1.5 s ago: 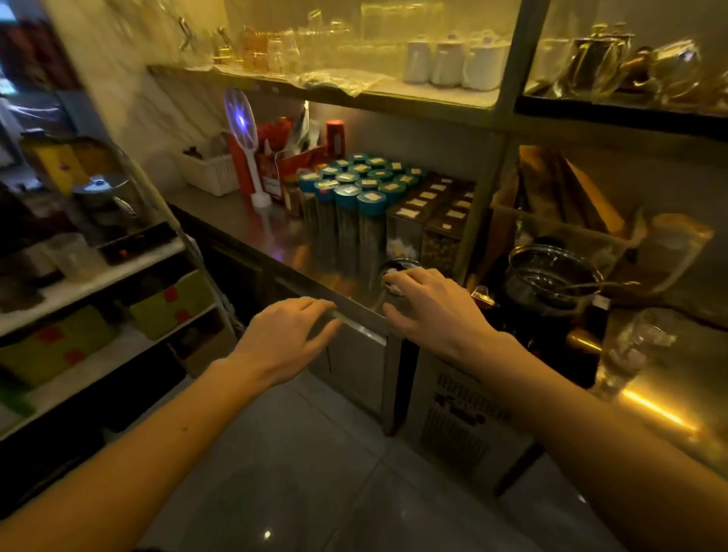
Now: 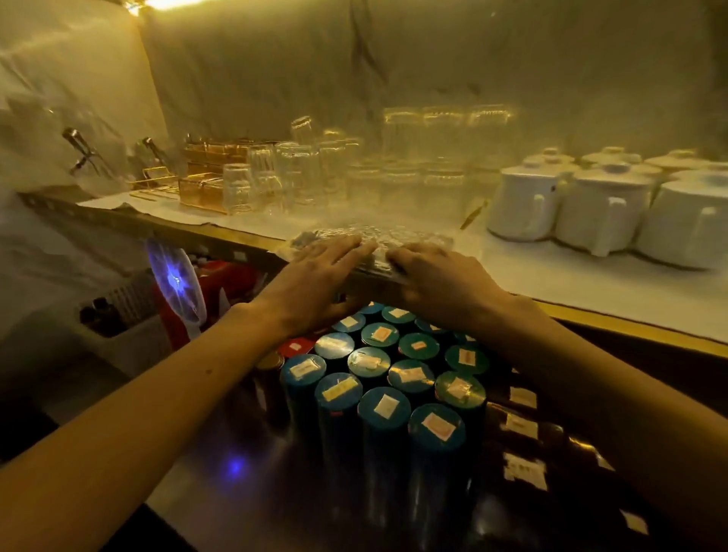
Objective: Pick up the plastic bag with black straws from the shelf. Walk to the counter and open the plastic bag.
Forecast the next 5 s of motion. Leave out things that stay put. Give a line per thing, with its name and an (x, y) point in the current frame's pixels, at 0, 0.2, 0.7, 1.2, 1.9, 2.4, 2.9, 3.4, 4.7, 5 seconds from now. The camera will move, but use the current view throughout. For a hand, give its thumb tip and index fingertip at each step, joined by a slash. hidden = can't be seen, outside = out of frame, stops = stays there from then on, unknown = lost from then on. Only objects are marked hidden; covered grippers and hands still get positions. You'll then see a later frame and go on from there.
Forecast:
clear plastic bag of black straws: (366, 241) (351, 244) (307, 277) outside hidden hidden hidden hidden hidden hidden
left hand: (365, 299)/(369, 242) (357, 281)/(367, 236) (328, 295)/(347, 276) outside unknown
right hand: (392, 285)/(388, 261) (391, 271)/(375, 248) (353, 324)/(345, 298) unknown

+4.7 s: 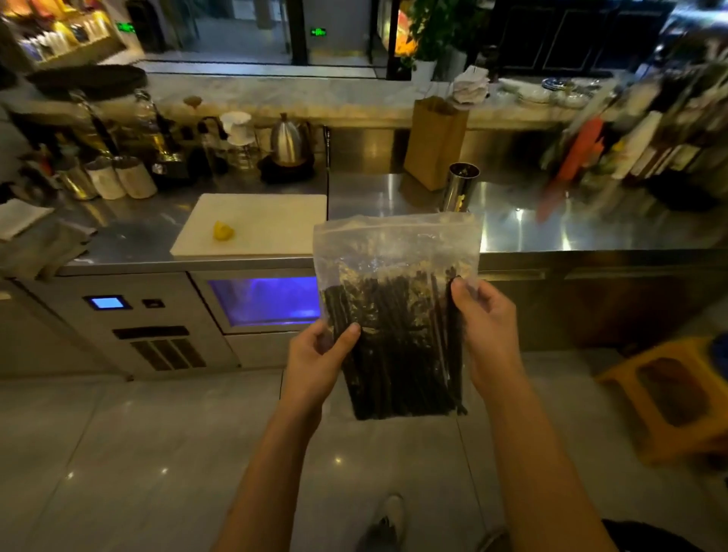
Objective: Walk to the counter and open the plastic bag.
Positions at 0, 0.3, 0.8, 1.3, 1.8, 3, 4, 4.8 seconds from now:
clear plastic bag of black straws: (398, 316) (456, 254) (508, 213) (543, 172) (580, 156) (538, 137) (541, 154) (530, 161)
left hand: (355, 323)/(359, 316) (414, 217)/(416, 217) (486, 180)/(490, 188) (533, 144)/(534, 149) (571, 133)/(569, 135) (529, 122)/(530, 126) (531, 137)/(532, 135) (527, 138)/(531, 144)
right hand: (458, 283)/(444, 282) (502, 232)/(494, 228) (570, 180)/(571, 171) (580, 149)/(574, 153) (606, 140)/(599, 143) (532, 131)/(533, 130) (534, 125)/(531, 139) (526, 136)/(523, 147)

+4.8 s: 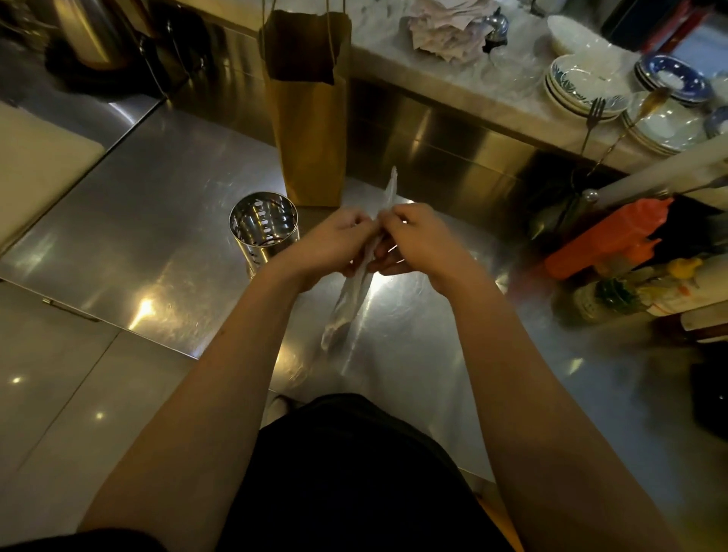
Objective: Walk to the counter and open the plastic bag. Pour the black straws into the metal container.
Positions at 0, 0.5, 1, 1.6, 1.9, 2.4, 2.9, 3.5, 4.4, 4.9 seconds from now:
clear plastic bag of black straws: (358, 277) (366, 267) (374, 252) (373, 245) (380, 247) (367, 248) (375, 246) (371, 238) (386, 207) (366, 193)
left hand: (379, 219)/(380, 238) (383, 186)/(394, 212) (391, 174)/(404, 201) (378, 173)/(394, 198) (381, 193)/(386, 213) (352, 216)/(347, 219) (309, 207)/(305, 201) (342, 191)/(345, 172) (346, 195)/(338, 210) (352, 206)/(362, 215)
right hand: (386, 212)/(374, 232) (390, 188)/(366, 196) (400, 176)/(379, 185) (384, 179)/(374, 198) (391, 195)/(384, 207) (419, 208)/(417, 198) (459, 198)/(460, 189) (426, 175)/(432, 170) (426, 190)/(413, 193) (417, 238)/(411, 200)

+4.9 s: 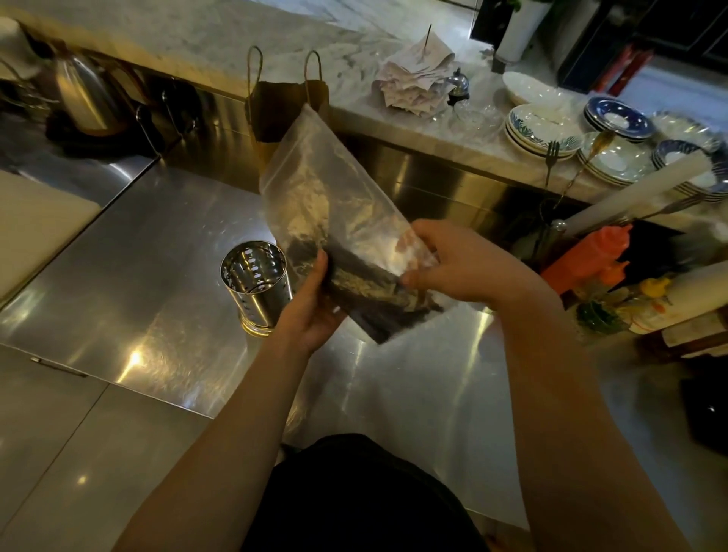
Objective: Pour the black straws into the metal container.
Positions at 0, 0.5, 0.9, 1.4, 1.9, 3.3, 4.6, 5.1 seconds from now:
clear plastic bag of black straws: (347, 239) (351, 248) (341, 254) (358, 279) (356, 288) (325, 277) (374, 255) (348, 242)
left hand: (335, 251)/(347, 257) (335, 259)/(354, 258) (322, 260)/(340, 255) (333, 282)/(340, 275) (334, 290)/(353, 286) (319, 294)/(323, 289) (304, 276)/(318, 273) (299, 270)/(316, 265)
right hand: (395, 279)/(388, 244) (406, 284)/(395, 265) (405, 304)/(397, 291) (389, 284)/(383, 273) (411, 287)/(387, 292) (395, 273)/(403, 263) (402, 327)/(407, 294) (392, 296)/(394, 263)

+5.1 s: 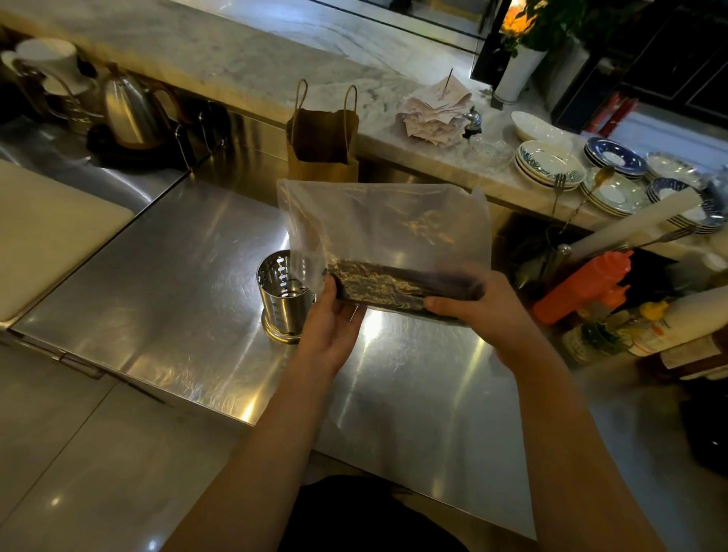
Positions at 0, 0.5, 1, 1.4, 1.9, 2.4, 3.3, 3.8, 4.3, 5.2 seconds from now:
clear plastic bag of black straws: (387, 253) (377, 253) (371, 250) (365, 248) (360, 244) (365, 245) (353, 235) (341, 222) (337, 218) (322, 215)
left hand: (336, 277)/(351, 273) (334, 280)/(349, 274) (332, 279)/(348, 275) (329, 281)/(345, 277) (324, 280)/(340, 276) (328, 280)/(343, 275) (300, 296)/(271, 247) (305, 283)/(299, 253) (297, 273)/(299, 253) (293, 275)/(298, 255)
right hand: (429, 301)/(431, 272) (421, 295)/(418, 267) (419, 287)/(418, 262) (414, 283)/(414, 262) (410, 273)/(414, 253) (418, 258)/(417, 245) (409, 238)/(412, 226) (393, 221)/(391, 215) (385, 216)/(391, 213) (370, 211)/(375, 217)

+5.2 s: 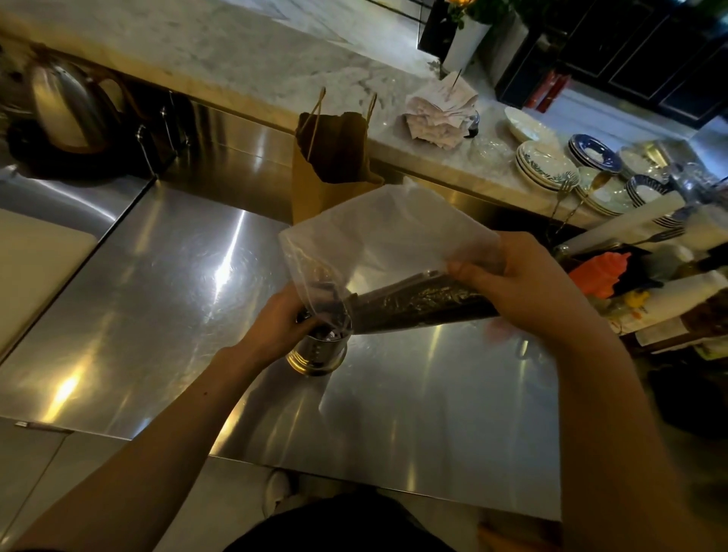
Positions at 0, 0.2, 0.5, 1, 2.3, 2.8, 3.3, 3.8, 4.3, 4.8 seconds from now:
clear plastic bag of black straws: (389, 264) (395, 265) (398, 265) (400, 262) (407, 267) (405, 265) (398, 276) (382, 274) (373, 273) (374, 266)
left hand: (330, 314)/(336, 292) (344, 321)/(347, 293) (348, 319)/(353, 292) (340, 325)/(336, 292) (335, 327)/(336, 303) (332, 324)/(337, 302) (343, 328)/(340, 303) (352, 333)/(344, 301) (351, 335)/(339, 299) (356, 323)/(352, 289)
right hand: (452, 263)/(450, 264) (456, 263)/(455, 263) (456, 257)/(456, 257) (459, 252)/(453, 248) (464, 252)/(454, 254) (459, 250)/(453, 253) (455, 255)/(456, 243) (444, 239)/(434, 231) (431, 232)/(417, 217) (418, 268)/(417, 235)

